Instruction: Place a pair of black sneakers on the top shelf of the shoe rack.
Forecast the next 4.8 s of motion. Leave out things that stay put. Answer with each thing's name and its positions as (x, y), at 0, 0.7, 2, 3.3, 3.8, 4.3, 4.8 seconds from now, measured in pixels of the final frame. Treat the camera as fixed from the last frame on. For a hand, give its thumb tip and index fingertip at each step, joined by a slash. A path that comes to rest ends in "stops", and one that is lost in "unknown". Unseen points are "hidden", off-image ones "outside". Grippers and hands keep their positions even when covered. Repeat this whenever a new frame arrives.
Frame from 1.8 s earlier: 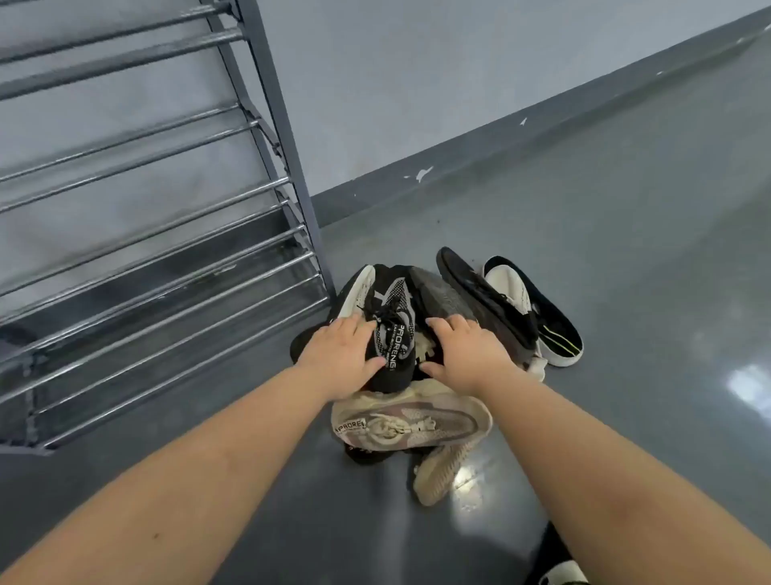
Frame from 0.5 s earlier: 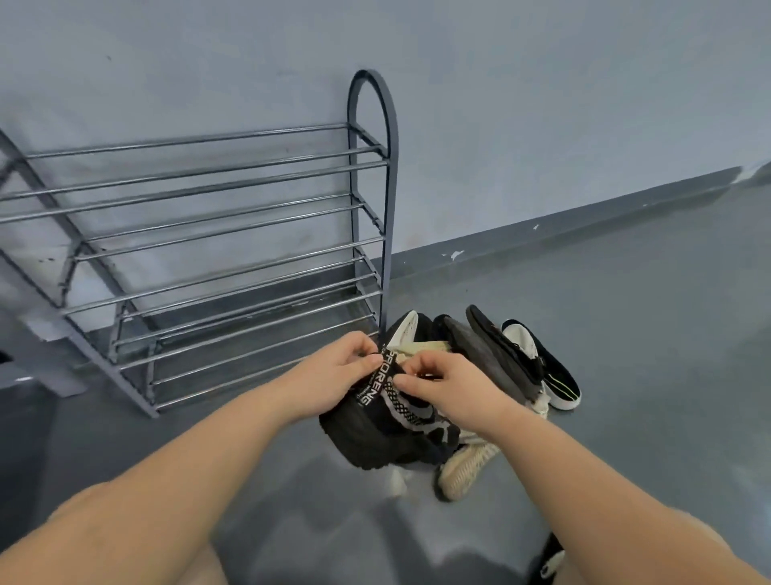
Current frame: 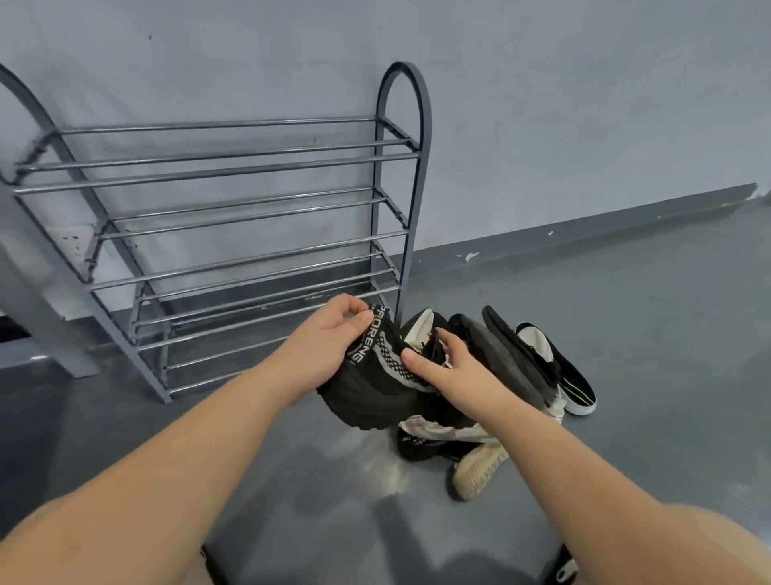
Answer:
black sneaker with gray pattern: (392, 380) (417, 328) (266, 358) (219, 443) stops
left hand: (374, 307)/(380, 315) (375, 286)/(383, 291) (252, 386)/(266, 383) (224, 445)/(218, 401) (339, 369)/(340, 324) (419, 388)/(413, 348) (478, 374)/(476, 342)
right hand: (398, 351)/(430, 321) (405, 325)/(393, 328) (269, 370)/(269, 358) (242, 457)/(249, 417) (375, 390)/(384, 350) (453, 391)/(464, 357) (501, 381)/(528, 362)

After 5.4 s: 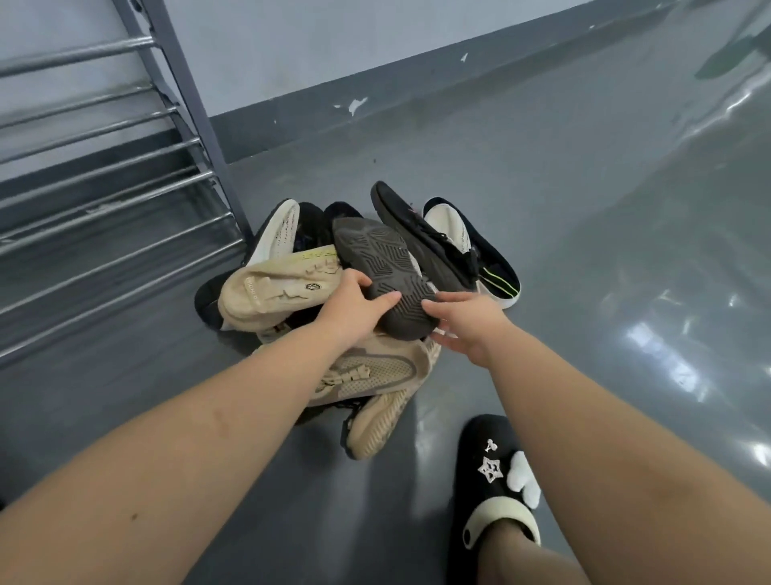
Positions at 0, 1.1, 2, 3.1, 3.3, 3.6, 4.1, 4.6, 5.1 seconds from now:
black sneaker with red tabs: (385, 275) (158, 294) (116, 410) (14, 441) (24, 452) stops
beige and pink sneaker: (367, 372) (367, 372) (367, 372) (367, 372) (367, 372) (367, 372) (329, 367) (337, 363) (324, 368)
left hand: (397, 291)/(371, 281) (36, 373)/(104, 383) (45, 488)/(69, 477) (6, 486)/outside (109, 448)/(78, 387) (231, 454)/(207, 385) (281, 398)/(254, 348) (288, 364)/(255, 336) (271, 365)/(254, 359)
right hand: (420, 306)/(432, 300) (65, 310)/(85, 387) (9, 482)/(50, 476) (32, 492)/(53, 425) (149, 457)/(152, 382) (334, 417)/(347, 346) (355, 370)/(377, 311) (366, 332)/(390, 308) (335, 323)/(366, 312)

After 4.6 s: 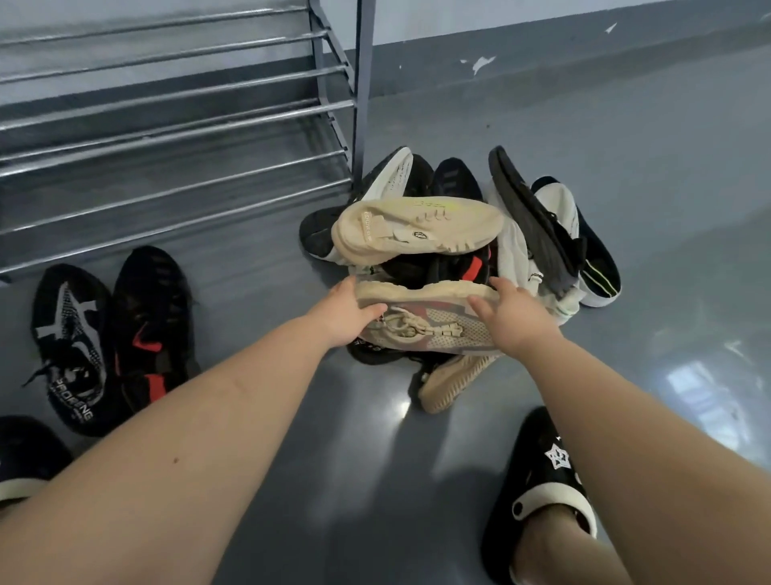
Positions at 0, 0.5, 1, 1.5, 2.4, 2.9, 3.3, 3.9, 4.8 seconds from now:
beige and pink sneaker: (424, 317) (413, 319) (305, 389) (237, 376) (219, 306) (222, 314) (223, 300) stops
cream sneaker with yellow streak: (417, 229) (417, 229) (417, 229) (417, 229) (417, 229) (417, 229) (417, 229) (418, 224) (397, 231)
left hand: (387, 305)/(355, 273) (375, 301)/(352, 293) (262, 382)/(240, 387) (191, 378)/(168, 389) (194, 318)/(217, 331) (217, 331)/(224, 343) (266, 321)/(242, 282) (367, 246)/(335, 207) (329, 254)/(330, 253)
right hand: (472, 292)/(494, 276) (448, 275)/(473, 273) (324, 336)/(353, 310) (267, 327)/(320, 293) (211, 321)/(233, 311) (212, 333)/(240, 322) (301, 327)/(319, 277) (410, 241)/(436, 199) (363, 240)/(432, 196)

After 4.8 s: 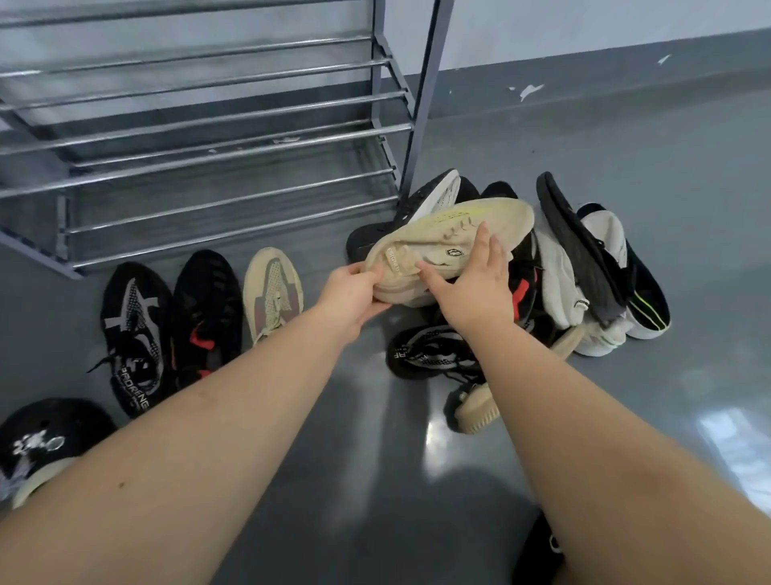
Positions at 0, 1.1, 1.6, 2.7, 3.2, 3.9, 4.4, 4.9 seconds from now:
cream sneaker with yellow streak: (446, 250) (330, 293) stops
black sneaker with red tabs: (518, 265) (518, 265) (518, 265) (518, 265) (506, 259) (391, 294) (292, 433) (321, 449)
left hand: (382, 268)/(381, 267) (318, 324)/(320, 323) (335, 337)/(313, 311) (500, 305)/(468, 292) (490, 299)/(482, 310) (363, 362)/(371, 366) (281, 506)/(289, 472) (310, 531)/(311, 495)
right hand: (419, 258)/(486, 219) (344, 290)/(338, 300) (351, 308)/(367, 316) (515, 323)/(542, 289) (513, 309)/(534, 300) (378, 360)/(394, 343) (306, 518)/(320, 468) (329, 545)/(348, 483)

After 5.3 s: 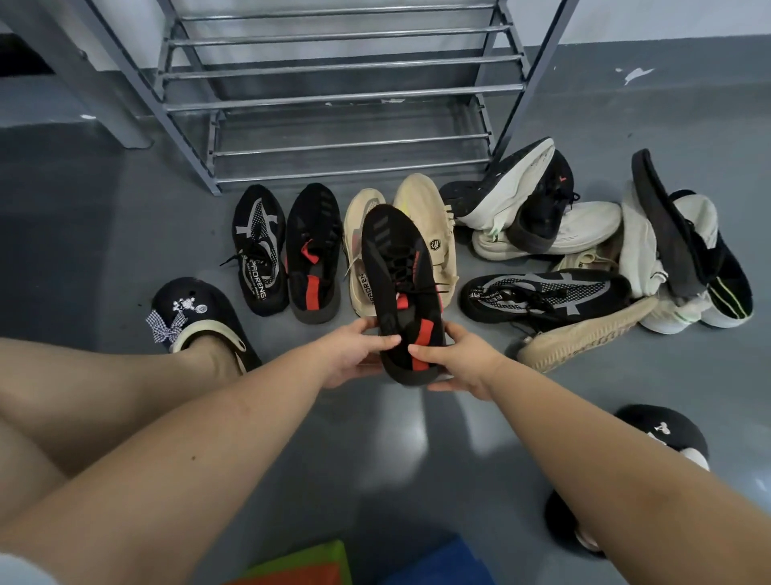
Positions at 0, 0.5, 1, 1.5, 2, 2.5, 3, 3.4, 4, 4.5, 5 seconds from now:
black sneaker with red tabs: (314, 252) (314, 252) (314, 251) (318, 236) (342, 133) (318, 29) outside outside outside outside outside
black sneaker with red tabs: (402, 294) (361, 242) (366, 234) (378, 231) (434, 95) outside hidden hidden outside outside outside
left hand: (401, 340)/(396, 323) (316, 288)/(339, 321) (306, 275)/(314, 299) (314, 255)/(320, 266) (331, 153)/(337, 173) outside/(277, 28) unknown
right hand: (406, 351)/(424, 321) (369, 284)/(383, 267) (363, 274)/(380, 268) (384, 258)/(386, 256) (432, 166)/(433, 147) (448, 9)/outside unknown

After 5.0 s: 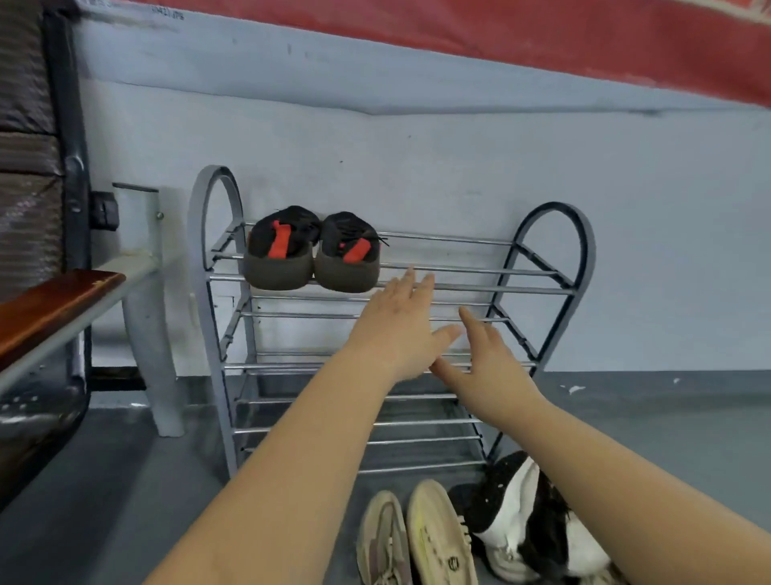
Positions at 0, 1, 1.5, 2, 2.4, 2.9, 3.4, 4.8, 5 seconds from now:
white sneaker with green tab: (508, 504) (508, 504) (508, 504) (516, 492) (512, 493) (511, 493) (413, 545) (340, 533) (340, 533)
left hand: (460, 318)/(430, 262) (542, 525)/(532, 469) (503, 530)/(480, 487) (503, 520)/(482, 495) (509, 499)/(502, 504) (494, 514)/(502, 519) (409, 551)/(410, 559) (444, 535)/(423, 492) (490, 543)/(468, 498)
right hand: (425, 351)/(461, 301) (606, 499)/(610, 444) (522, 515)/(520, 472) (518, 522)/(512, 482) (515, 483)/(538, 471) (500, 493)/(496, 507) (412, 559)/(412, 557) (461, 572)/(458, 514) (524, 571)/(523, 513)

